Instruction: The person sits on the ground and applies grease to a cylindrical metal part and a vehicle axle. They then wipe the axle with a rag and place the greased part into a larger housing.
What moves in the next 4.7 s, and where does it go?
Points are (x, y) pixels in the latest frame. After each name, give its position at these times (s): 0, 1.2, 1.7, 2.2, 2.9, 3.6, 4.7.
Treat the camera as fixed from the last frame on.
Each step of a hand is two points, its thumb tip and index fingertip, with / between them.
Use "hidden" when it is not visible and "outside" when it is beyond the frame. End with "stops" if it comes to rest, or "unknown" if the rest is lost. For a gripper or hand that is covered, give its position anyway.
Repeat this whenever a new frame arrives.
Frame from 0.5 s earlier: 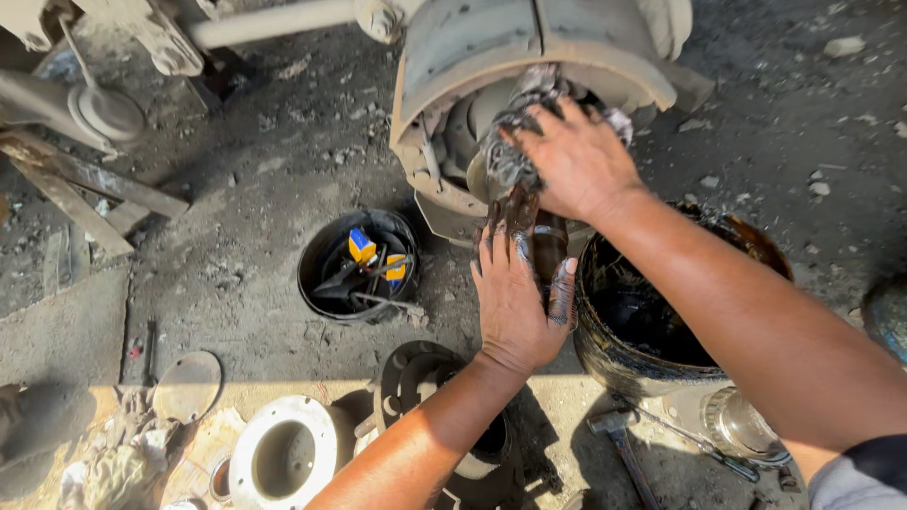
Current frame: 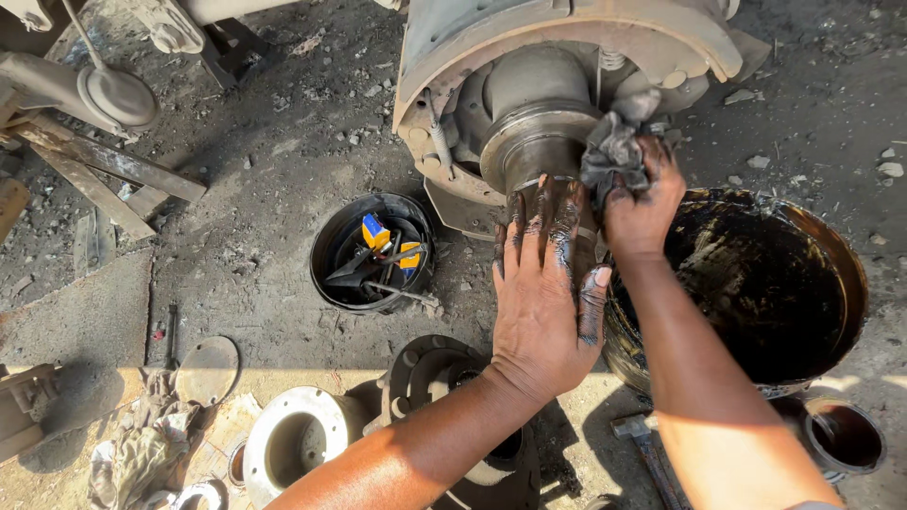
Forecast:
dirty grey rag: (618, 147) (499, 206) (553, 340) outside (594, 468) (399, 359) (432, 320)
dark studded wheel hub: (456, 422) (456, 422) (456, 422) (456, 422) (456, 422) (456, 422) (471, 383)
left hand: (602, 276)/(559, 205) (493, 274)/(449, 217) (556, 230)/(506, 191) (450, 324)/(432, 296) (446, 429)/(460, 422) (361, 373)/(322, 340) (442, 368)/(412, 336)
right hand: (626, 177)/(618, 146) (495, 218)/(488, 213) (567, 308)/(534, 310) outside (704, 460)/(684, 428) (536, 421)/(529, 405) (506, 356)/(513, 308)

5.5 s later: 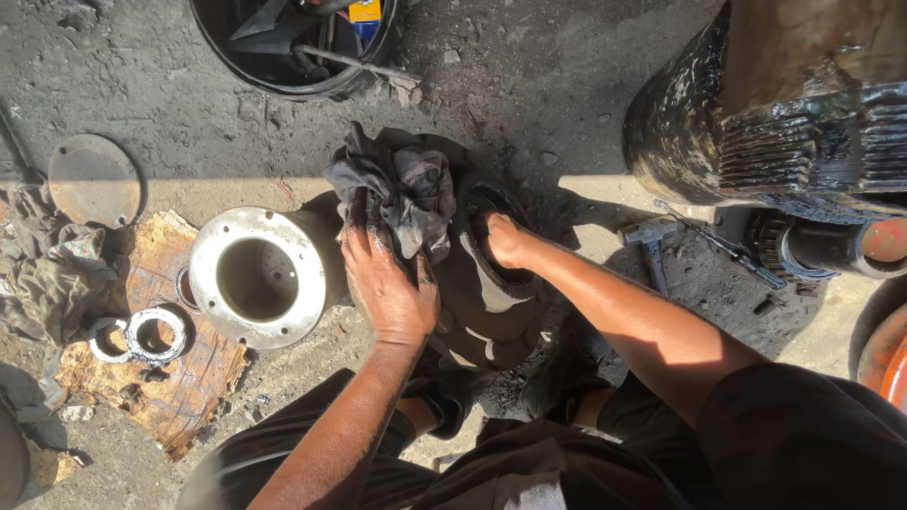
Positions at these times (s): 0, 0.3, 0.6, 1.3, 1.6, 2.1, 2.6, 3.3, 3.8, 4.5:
right hand: (491, 233)/(485, 228) (528, 197)/(521, 190) (555, 240)/(524, 226) (556, 263)/(540, 261) (543, 278)/(522, 274) (500, 250)/(487, 227) (480, 255)/(481, 253) (468, 263)/(462, 256) (468, 269)/(463, 264) (493, 226)/(480, 225)

